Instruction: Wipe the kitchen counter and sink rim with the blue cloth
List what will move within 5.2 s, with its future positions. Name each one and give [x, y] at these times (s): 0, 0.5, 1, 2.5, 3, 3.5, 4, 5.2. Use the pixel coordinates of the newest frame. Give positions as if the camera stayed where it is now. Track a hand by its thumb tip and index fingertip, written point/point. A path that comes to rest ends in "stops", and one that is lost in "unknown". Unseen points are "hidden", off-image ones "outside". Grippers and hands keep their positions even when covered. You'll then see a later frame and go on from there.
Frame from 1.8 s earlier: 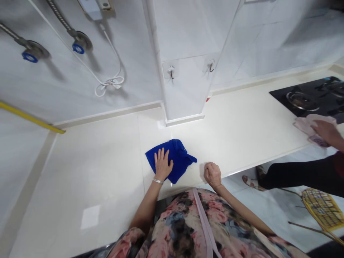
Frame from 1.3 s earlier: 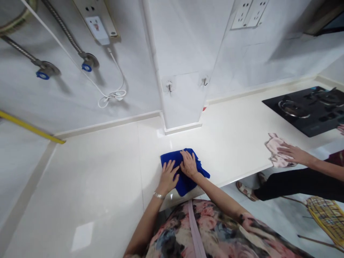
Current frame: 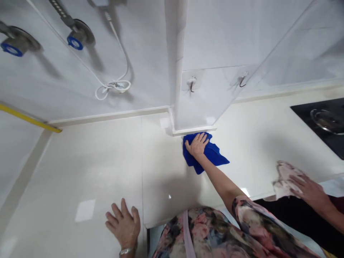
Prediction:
blue cloth: [204, 151] [166, 161] [184, 183] [170, 189] [200, 194] [162, 199] [216, 192] [219, 199]
left hand: [134, 209]/[122, 199] [133, 208]/[122, 201] [134, 207]/[124, 200] [141, 212]/[130, 202] [107, 240]/[92, 236] [106, 242]/[94, 238] outside outside
right hand: [187, 141]/[199, 134] [153, 170]/[147, 157] [170, 196]/[164, 181] [163, 203]/[155, 196] [191, 198]/[185, 184] [153, 214]/[145, 202] [206, 196]/[198, 185] [216, 209]/[205, 207]

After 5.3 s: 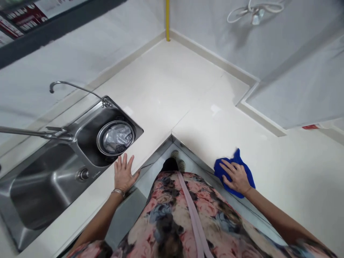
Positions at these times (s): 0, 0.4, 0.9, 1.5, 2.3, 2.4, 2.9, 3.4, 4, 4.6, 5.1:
blue cloth: [234, 174] [211, 157] [178, 127] [209, 152] [152, 134] [154, 134] [140, 117] [132, 94] [127, 103] [124, 83] [175, 91]
left hand: [138, 169]/[133, 157] [138, 169]/[133, 157] [138, 169]/[133, 158] [125, 165]/[119, 157] [125, 164]/[120, 157] [126, 162]/[120, 155] [127, 161]/[122, 156] [126, 162]/[123, 157] [127, 164]/[124, 158] [127, 168]/[125, 161] [124, 158]/[118, 150]
right hand: [223, 174]/[217, 164] [200, 160]/[196, 151] [167, 125]/[167, 118] [199, 148]/[197, 140] [143, 142]/[140, 137] [147, 143]/[142, 138] [131, 126]/[129, 124] [121, 94]/[121, 89] [117, 107]/[114, 103] [114, 83]/[114, 80] [168, 86]/[171, 81]

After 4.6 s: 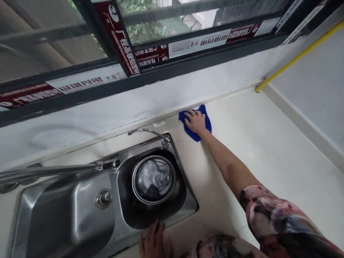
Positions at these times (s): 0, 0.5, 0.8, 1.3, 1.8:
blue cloth: [195, 122] [258, 161] [294, 231] outside outside
left hand: [163, 239]/[163, 224] [166, 226]/[162, 209] [209, 209]/[215, 193] outside outside
right hand: [186, 119]/[185, 113] [250, 151]/[254, 144] [284, 213]/[289, 204] outside outside

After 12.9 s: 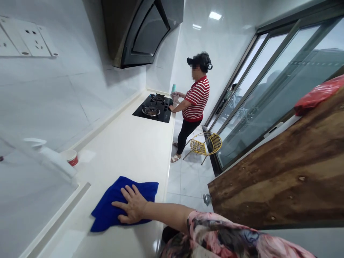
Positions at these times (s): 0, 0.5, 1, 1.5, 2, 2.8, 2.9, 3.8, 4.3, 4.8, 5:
blue cloth: [125, 204] [133, 206] [128, 214] [113, 186] [97, 239] [127, 229] outside outside outside outside outside
right hand: [116, 220]/[112, 203] [123, 227]/[116, 210] [123, 233]/[111, 222] [98, 198]/[99, 188] outside/[73, 250] [119, 252]/[107, 241] outside outside outside outside outside

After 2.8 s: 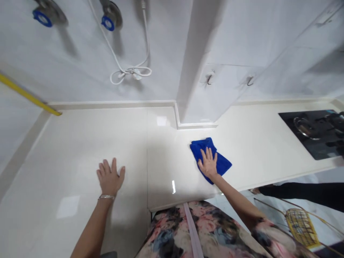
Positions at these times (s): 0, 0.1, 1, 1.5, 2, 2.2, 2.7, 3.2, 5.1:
blue cloth: [210, 159] [197, 160] [165, 119] [167, 156] [183, 170] [193, 172] [200, 171] [222, 164] [159, 146]
left hand: [123, 168]/[114, 160] [123, 168]/[114, 159] [123, 168]/[113, 157] [122, 167]/[113, 159] [188, 172]/[193, 164] [197, 175]/[203, 167] [203, 176]/[207, 164] [224, 168]/[230, 159] [159, 148]/[158, 138]
right hand: [199, 160]/[200, 151] [188, 163]/[187, 152] [159, 121]/[163, 111] [161, 165]/[160, 151] [178, 179]/[177, 167] [188, 181]/[187, 170] [205, 177]/[203, 167] [227, 170]/[224, 162] unknown

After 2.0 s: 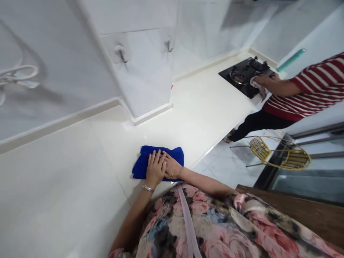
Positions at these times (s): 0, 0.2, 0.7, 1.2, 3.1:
blue cloth: [159, 163] [169, 160] [175, 154] [190, 138] [124, 154]
left hand: [163, 162]/[165, 152] [173, 160]/[175, 150] [179, 157]/[178, 145] [193, 141]/[195, 130] [125, 156]/[119, 147]
right hand: [158, 173]/[152, 163] [168, 170]/[163, 160] [181, 157]/[176, 149] [196, 141]/[192, 135] unknown

